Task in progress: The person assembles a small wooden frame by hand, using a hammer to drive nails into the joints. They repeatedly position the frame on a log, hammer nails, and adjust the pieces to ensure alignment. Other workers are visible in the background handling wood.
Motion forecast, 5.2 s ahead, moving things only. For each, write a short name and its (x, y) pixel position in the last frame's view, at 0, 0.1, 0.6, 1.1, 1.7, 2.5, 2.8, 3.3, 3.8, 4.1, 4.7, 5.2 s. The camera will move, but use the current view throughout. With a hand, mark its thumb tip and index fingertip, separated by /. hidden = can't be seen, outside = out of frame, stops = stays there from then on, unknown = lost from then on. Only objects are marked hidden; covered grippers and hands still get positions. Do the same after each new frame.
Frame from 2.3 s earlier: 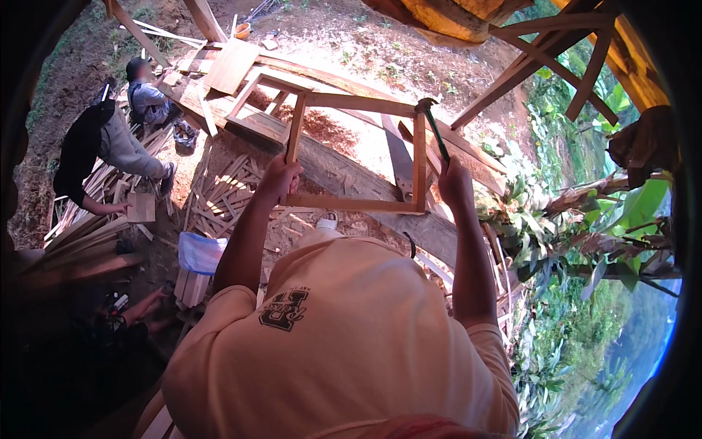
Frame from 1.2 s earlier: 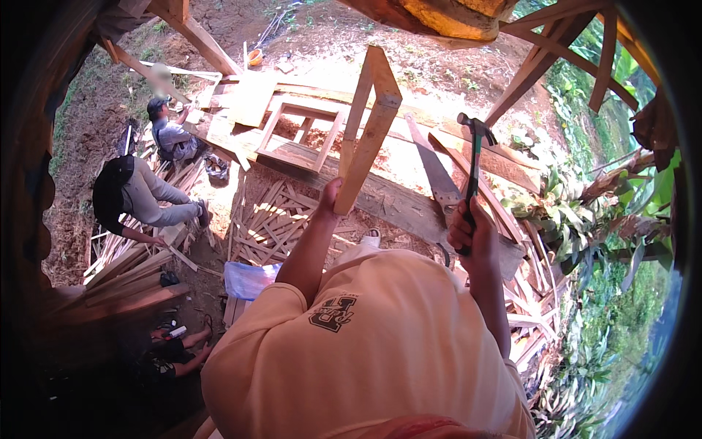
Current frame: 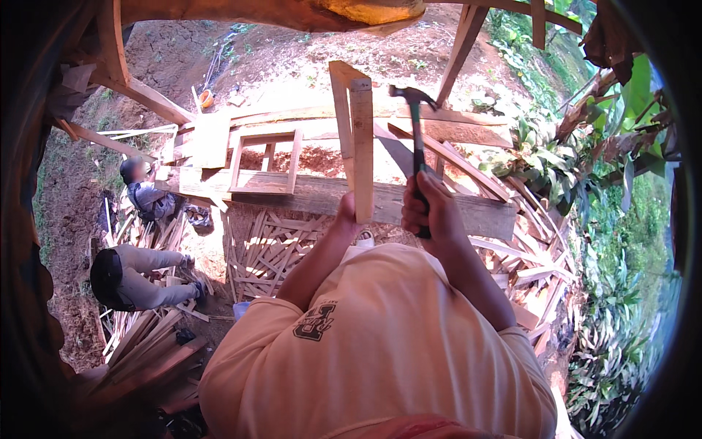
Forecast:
small rectangular wooden frame: (354, 137) (331, 138) (308, 141) (297, 154) (269, 180) (242, 193) (247, 203) (253, 199) (241, 203) (248, 200) (230, 195) (223, 206)
claw hammer with green and black handle: (418, 154) (388, 161) (364, 157) (324, 171) (299, 186) (348, 131) (263, 191) (277, 166) (363, 162) (402, 166) (358, 84) (353, 75)
left hand: (362, 188)/(366, 194) (360, 186)/(361, 190) (351, 181)/(355, 186) (337, 190)/(341, 191) (316, 202)/(316, 212) (292, 214)/(297, 217) (300, 218)/(301, 225) (293, 223)/(298, 230) (278, 231)/(282, 230) (274, 235)/(280, 232) (253, 242)/(255, 250) (239, 255)/(240, 260)
right hand: (437, 171)/(427, 185) (409, 180)/(402, 198) (382, 177)/(377, 198) (348, 191)/(352, 212) (326, 199)/(333, 219) (358, 136)/(355, 152) (292, 195)/(299, 211) (306, 169)/(309, 185) (378, 174)/(382, 189) (408, 178)/(409, 190) (374, 135)/(377, 158) (371, 112)/(379, 143)

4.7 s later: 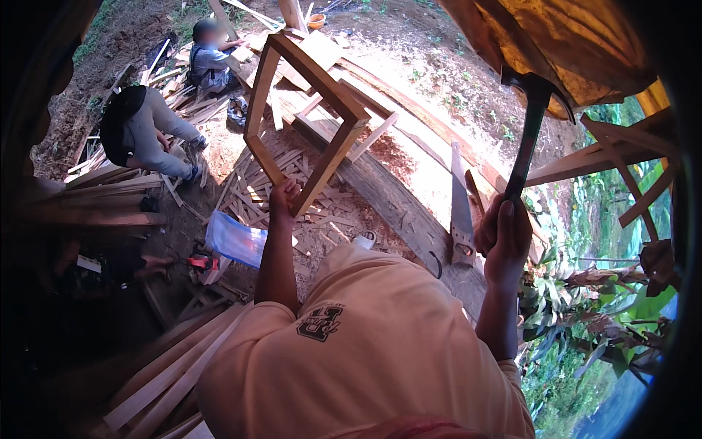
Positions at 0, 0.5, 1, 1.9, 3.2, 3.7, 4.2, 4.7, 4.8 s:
small rectangular wooden frame: (302, 122) (291, 126) (294, 127) (292, 145) (334, 151) (328, 154) (354, 179) (371, 194) (375, 194)
claw hammer with green and black handle: (524, 154) (530, 147) (524, 149) (495, 210) (432, 203) (415, 226) (455, 187) (514, 175) (541, 193)
left hand: (290, 178)/(286, 186) (271, 180)/(268, 185) (272, 179)/(267, 189) (284, 144)/(285, 154) (317, 113)/(322, 122) (329, 120)/(329, 133) (372, 162)/(364, 167) (394, 181)/(385, 185) (398, 182)/(389, 185)
right hand: (504, 200)/(488, 215) (518, 184)/(502, 209) (515, 184)/(499, 206) (493, 233)/(485, 247) (438, 243)/(443, 249) (428, 254)/(436, 260) (454, 227)/(455, 229) (487, 217)/(485, 220) (490, 219)/(487, 220)

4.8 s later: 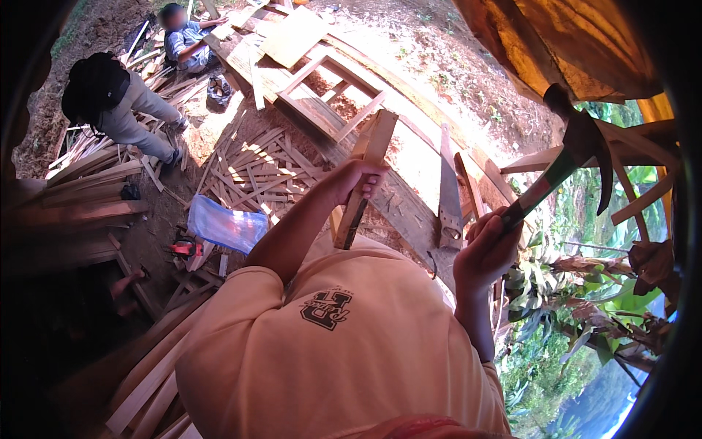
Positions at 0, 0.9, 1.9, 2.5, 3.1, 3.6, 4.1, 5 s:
small rectangular wooden frame: (364, 179) (378, 110) (388, 132) (437, 221) (454, 242) (450, 238) (449, 252) (455, 286)
claw hammer with green and black handle: (541, 190) (493, 237) (532, 261) (489, 260) (495, 291) (493, 285) (488, 297) (491, 309)
left hand: (389, 167)/(379, 170) (402, 198)/(400, 190) (395, 206)/(393, 199) (391, 275)/(393, 263) (398, 294)/(404, 280) (397, 291)/(401, 279) (416, 302)/(423, 289) (456, 304)/(458, 292)
right hand: (487, 213)/(484, 213) (470, 260)/(464, 271) (503, 286)/(485, 290) (459, 263)/(464, 277) (464, 289)/(467, 299) (459, 283)/(463, 296) (469, 296)/(463, 301) (483, 306)/(471, 310)

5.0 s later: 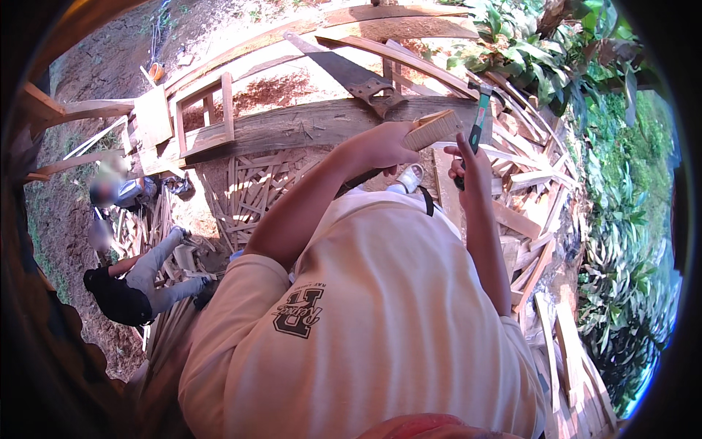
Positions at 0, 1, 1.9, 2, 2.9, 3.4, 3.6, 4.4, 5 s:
small rectangular wooden frame: (408, 143) (399, 157) (388, 144) (394, 134) (395, 140) (395, 139) (395, 138) (383, 135) (381, 135)
claw hammer with green and black handle: (477, 127) (469, 116) (451, 102) (449, 99) (447, 97) (447, 96) (447, 95) (458, 107) (476, 128)
small metal nail: hidden hidden (377, 82) (398, 90) (415, 92) stops
left hand: (420, 161)/(420, 144) (347, 121)/(345, 118) (374, 83)/(378, 80) (393, 88)/(396, 84) (420, 91)/(423, 87) (421, 92)/(424, 88) stops
right hand: (461, 133)/(459, 148) (451, 128)/(462, 139) (425, 117)/(435, 129) (420, 114)/(434, 129) (415, 113)/(434, 130) (415, 113)/(433, 129) (415, 113)/(433, 129) (433, 128)/(449, 141) (483, 168)/(488, 178)

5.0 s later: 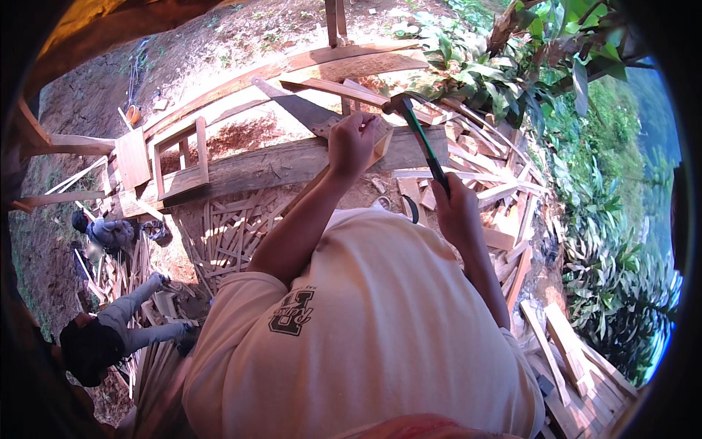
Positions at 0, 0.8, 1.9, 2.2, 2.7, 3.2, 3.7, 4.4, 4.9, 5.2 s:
small rectangular wooden frame: (340, 167) (341, 166) (340, 166) (338, 169) (339, 169) (338, 170) (339, 168) (341, 171) (367, 165) (373, 163)
claw hammer with green and black handle: (424, 148) (432, 161) (423, 151) (426, 145) (420, 160) (435, 150) (431, 142) (435, 161) (424, 161) (422, 167)
left hand: (376, 120)/(373, 122) (375, 118)/(370, 117) (375, 117)/(372, 115) (380, 119)/(377, 118) (382, 121)/(378, 119) (383, 120)/(379, 117) (382, 120)/(379, 118) (390, 146)/(379, 129) (381, 167)/(370, 146) (381, 167)/(377, 146)
right hand: (436, 183)/(442, 191) (432, 197)/(440, 204) (434, 186)/(441, 192) (436, 186)/(445, 194) (437, 194)/(444, 199) (441, 193)/(449, 199) (438, 188)/(445, 197) (439, 192)/(444, 201) (421, 195)/(424, 204) (423, 199)/(424, 208)

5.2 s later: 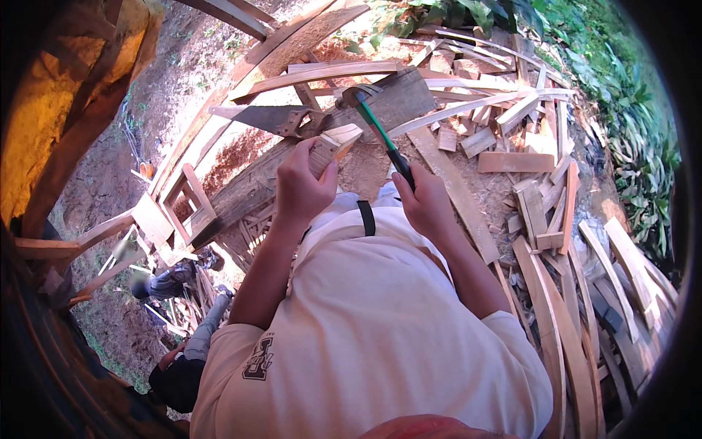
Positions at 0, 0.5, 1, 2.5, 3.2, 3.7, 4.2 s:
small rectangular wooden frame: (322, 160) (312, 184) (310, 186) (308, 191) (305, 192) (303, 186) (305, 186)
claw hammer with green and black handle: (384, 138) (410, 149) (415, 157) (411, 180) (413, 173) (477, 176) (401, 167)
left hand: (334, 161)/(320, 140) (346, 185)/(339, 156) (354, 190)/(344, 159) (362, 151)/(344, 147) (343, 149)/(340, 144) stops
right hand: (396, 177)/(405, 184) (421, 185)/(429, 192) (422, 193)/(430, 201) (420, 231)/(431, 231) (424, 229)/(436, 226) (431, 227)/(441, 226) (419, 218)/(431, 221)

